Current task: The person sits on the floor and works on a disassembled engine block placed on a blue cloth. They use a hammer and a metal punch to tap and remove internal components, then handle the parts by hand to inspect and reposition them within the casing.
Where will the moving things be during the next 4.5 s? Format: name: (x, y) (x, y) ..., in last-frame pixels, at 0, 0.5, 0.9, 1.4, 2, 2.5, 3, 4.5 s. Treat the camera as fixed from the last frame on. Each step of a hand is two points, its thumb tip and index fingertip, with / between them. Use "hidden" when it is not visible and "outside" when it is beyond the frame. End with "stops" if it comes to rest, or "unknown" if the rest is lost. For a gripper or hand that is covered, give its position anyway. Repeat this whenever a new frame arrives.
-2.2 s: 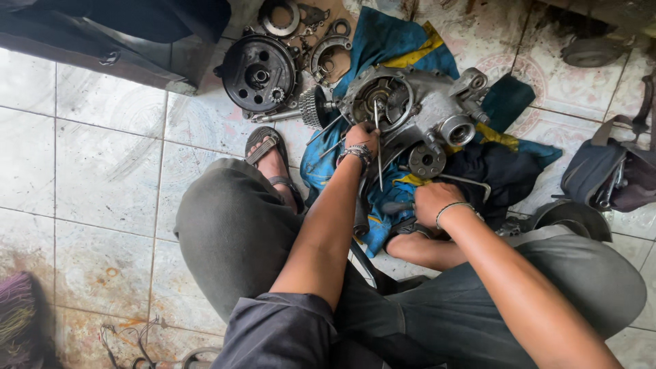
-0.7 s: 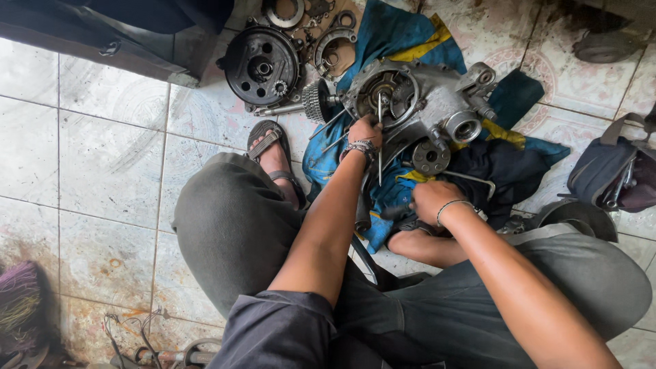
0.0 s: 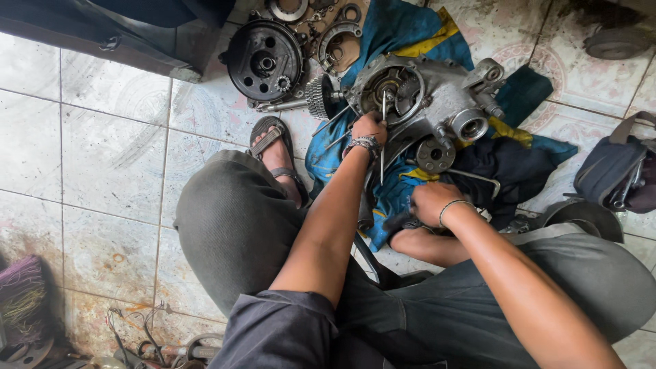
hammer with dark steel head: (404, 218) (406, 206) (396, 190) (401, 171) (401, 200) (401, 202) (407, 175) (407, 178)
long thin metal punch: (383, 136) (380, 137) (379, 138) (379, 137) (380, 137) (380, 138) (382, 138) (397, 123)
left hand: (385, 121)/(383, 118) (382, 121)/(380, 118) (381, 122)/(378, 120) (381, 122)/(379, 120) (382, 121)/(380, 118) (381, 120)/(379, 117) (382, 121)/(380, 119) (397, 122)/(395, 129)
right hand: (410, 208)/(422, 210) (416, 196)/(423, 200) (410, 186)/(416, 190) (420, 175)/(419, 181) (415, 196)/(419, 199) (416, 194)/(418, 198) (426, 178)/(429, 182) (402, 150)/(406, 134)

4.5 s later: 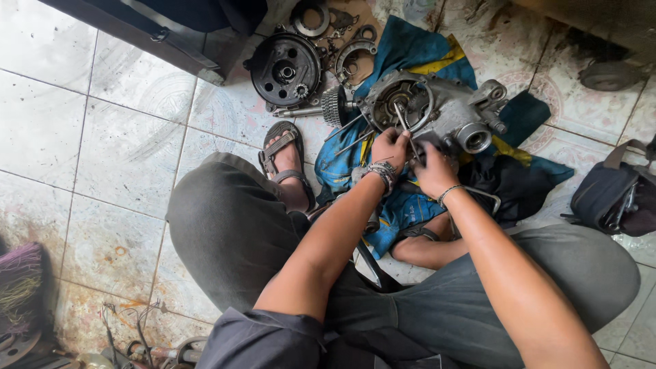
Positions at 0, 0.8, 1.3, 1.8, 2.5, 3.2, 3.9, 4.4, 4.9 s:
long thin metal punch: (408, 133) (416, 101) (404, 106) (403, 138) (423, 129) (419, 125) (408, 108) (419, 152) (416, 180)
grey metal engine casing: (433, 114) (427, 119) (417, 122) (436, 112) (433, 112) (432, 109) (428, 111) (436, 116) (435, 129)
left hand: (408, 132)/(406, 139) (375, 120)/(367, 91) (377, 120)/(367, 90) (384, 114)/(370, 84) (394, 109)/(369, 89) (380, 109)/(369, 89) (379, 112)/(368, 88) (385, 109)/(366, 83) (382, 120)/(375, 94)
right hand: (411, 158)/(416, 144) (424, 100)/(434, 112) (420, 110)/(425, 121) (400, 135)/(404, 123) (424, 127)/(413, 115) (419, 124)/(413, 113) (420, 114)/(406, 112) (429, 171)/(427, 165) (425, 194)/(426, 194)

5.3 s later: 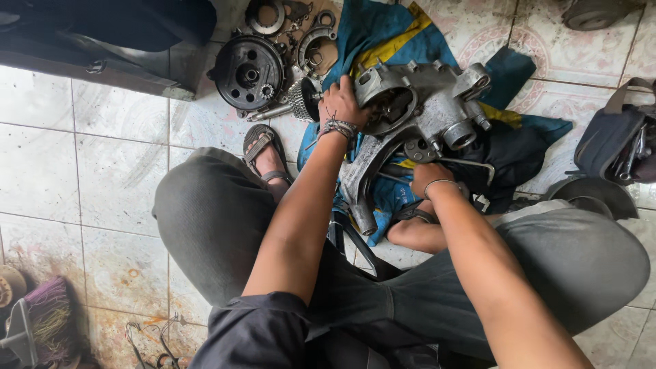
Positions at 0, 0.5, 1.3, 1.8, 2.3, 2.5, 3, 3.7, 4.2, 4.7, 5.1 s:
grey metal engine casing: (417, 107) (420, 107) (422, 111) (422, 109) (421, 108) (421, 108) (422, 108) (414, 106) (407, 104) (402, 100) (401, 99)
left hand: (372, 109)/(349, 86) (372, 120)/(353, 92) (375, 118)/(353, 94) (373, 121)/(353, 96) (375, 120)/(353, 93) (374, 121)/(353, 93) (375, 120)/(352, 90) (367, 117)/(347, 90) (355, 106)/(337, 84) (352, 103)/(334, 82) (350, 103)/(330, 82)
right hand: (412, 178)/(419, 180) (394, 112)/(375, 129) (386, 116)/(382, 133) (388, 114)/(385, 131) (385, 117)/(387, 129) (384, 116)/(383, 131) (384, 117)/(384, 135) (402, 117)/(400, 115) (450, 93)/(453, 85) (438, 98)/(441, 91) (437, 98)/(439, 91)

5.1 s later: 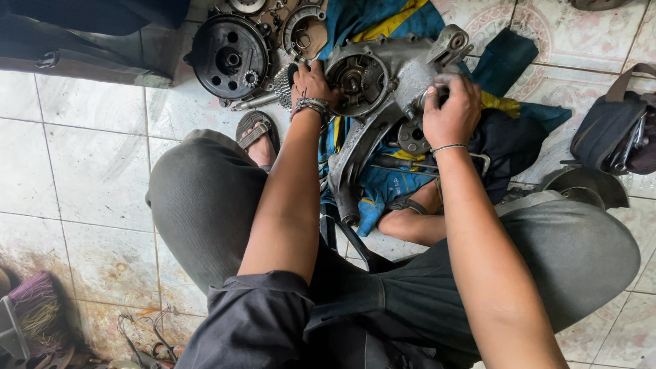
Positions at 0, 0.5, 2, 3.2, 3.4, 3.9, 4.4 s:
left hand: (340, 91)/(318, 68) (341, 88)/(320, 65) (318, 30)/(312, 32) outside outside stops
right hand: (434, 91)/(436, 83) (430, 91)/(435, 84) (496, 60)/(494, 61) (435, 87)/(440, 74) stops

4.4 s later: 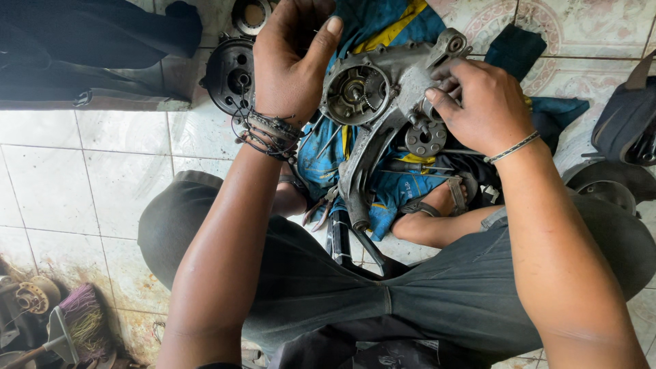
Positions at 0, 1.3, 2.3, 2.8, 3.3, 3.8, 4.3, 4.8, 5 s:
long thin metal punch: (416, 174) (413, 172) (418, 158) (397, 106) (338, 73) (340, 72) (345, 70) (337, 75) (334, 76)
left hand: (336, 20)/(329, 21) (339, 21)/(332, 24) (336, 141)/(335, 138) (370, 125)/(361, 108) (315, 57)/(315, 78) (320, 57)/(318, 73) (335, 55)/(339, 71) (329, 65)/(331, 71) (326, 66)/(329, 75)
right hand: (433, 96)/(437, 82) (395, 153)/(400, 155) (394, 156)/(398, 157) (373, 97)/(365, 95) (416, 42)/(406, 39) (415, 57)/(408, 53) (423, 67)/(420, 63) (457, 108)/(455, 120) (433, 160)/(437, 164)

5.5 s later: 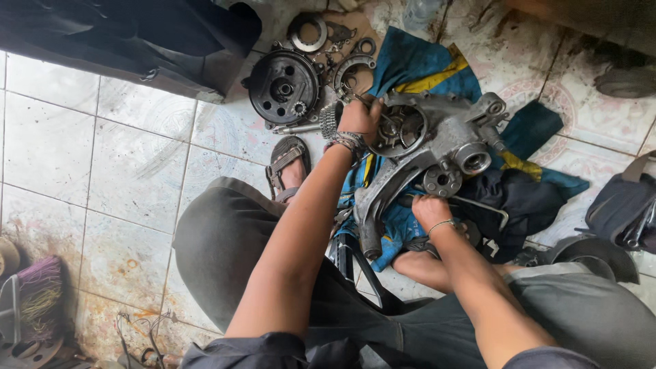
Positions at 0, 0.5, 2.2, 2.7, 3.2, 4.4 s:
hammer with dark steel head: (412, 201) (417, 195) (336, 41) (387, 51) (436, 60) (587, 64)
long thin metal punch: (372, 111) (372, 107) (381, 105) (397, 100) (423, 89) (409, 83)
left hand: (383, 100)/(381, 105) (382, 97)/(379, 104) (398, 96)/(392, 104) (409, 99)/(402, 101) (423, 95)/(421, 97) (420, 79)/(412, 86)
right hand: (424, 200)/(424, 200) (424, 201)/(426, 200) (388, 81)/(383, 68) unknown

